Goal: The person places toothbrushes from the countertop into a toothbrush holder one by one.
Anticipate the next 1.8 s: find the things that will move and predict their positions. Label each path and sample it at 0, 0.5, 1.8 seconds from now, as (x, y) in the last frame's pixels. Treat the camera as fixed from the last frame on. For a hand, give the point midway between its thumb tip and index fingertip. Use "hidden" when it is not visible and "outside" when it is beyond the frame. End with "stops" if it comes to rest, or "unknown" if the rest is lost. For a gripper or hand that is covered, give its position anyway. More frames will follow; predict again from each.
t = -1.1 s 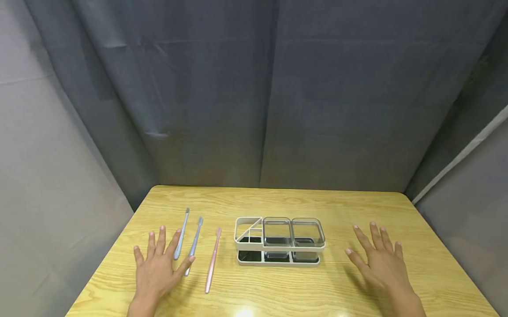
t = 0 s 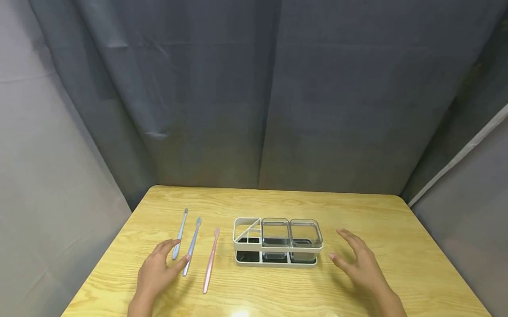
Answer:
left hand: (195, 246) (199, 245) (215, 246)
right hand: (338, 241) (331, 238) (314, 228)

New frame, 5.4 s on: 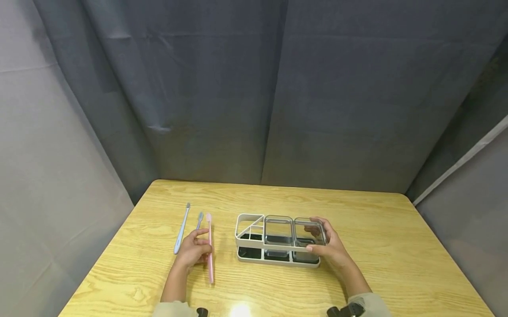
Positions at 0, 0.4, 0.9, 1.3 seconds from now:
pink toothbrush: (210, 247) (211, 241) (215, 232) (219, 225)
left hand: (220, 237) (219, 229) (222, 220) (226, 215)

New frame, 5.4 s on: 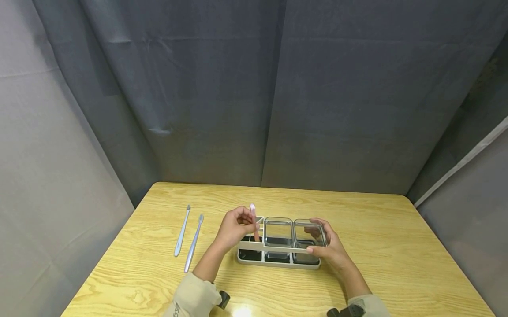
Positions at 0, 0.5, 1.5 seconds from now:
left hand: (263, 221) (263, 221) (244, 217)

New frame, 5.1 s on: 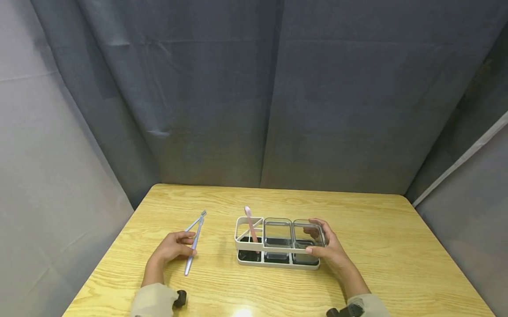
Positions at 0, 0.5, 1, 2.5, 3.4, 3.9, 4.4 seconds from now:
lavender-blue toothbrush: (194, 245) (195, 246) (195, 247) (202, 242) (207, 225) (212, 217) (218, 210)
left hand: (205, 241) (206, 242) (204, 243) (212, 238) (217, 221) (222, 214) (230, 209)

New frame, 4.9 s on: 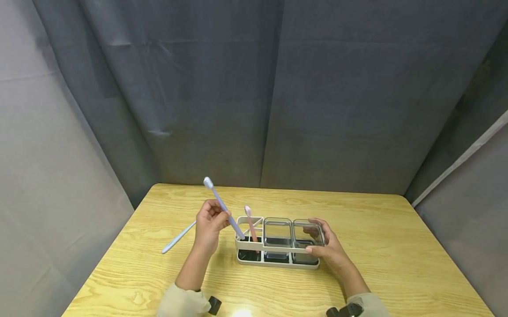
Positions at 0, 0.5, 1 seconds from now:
lavender-blue toothbrush: (225, 209) (233, 209) (239, 209)
left hand: (235, 208) (243, 208) (249, 206)

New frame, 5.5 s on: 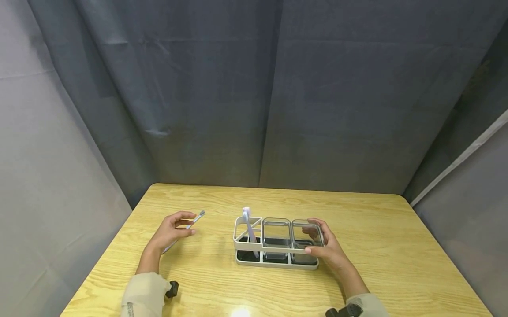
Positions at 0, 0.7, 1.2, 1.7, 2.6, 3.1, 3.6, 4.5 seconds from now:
light blue toothbrush with gray bristles: (188, 226) (184, 231) (182, 236) (183, 236) (181, 238) (181, 237) (183, 235) (193, 233)
left hand: (204, 222) (196, 223) (195, 226) (194, 231) (192, 234) (192, 233) (193, 231) (202, 227)

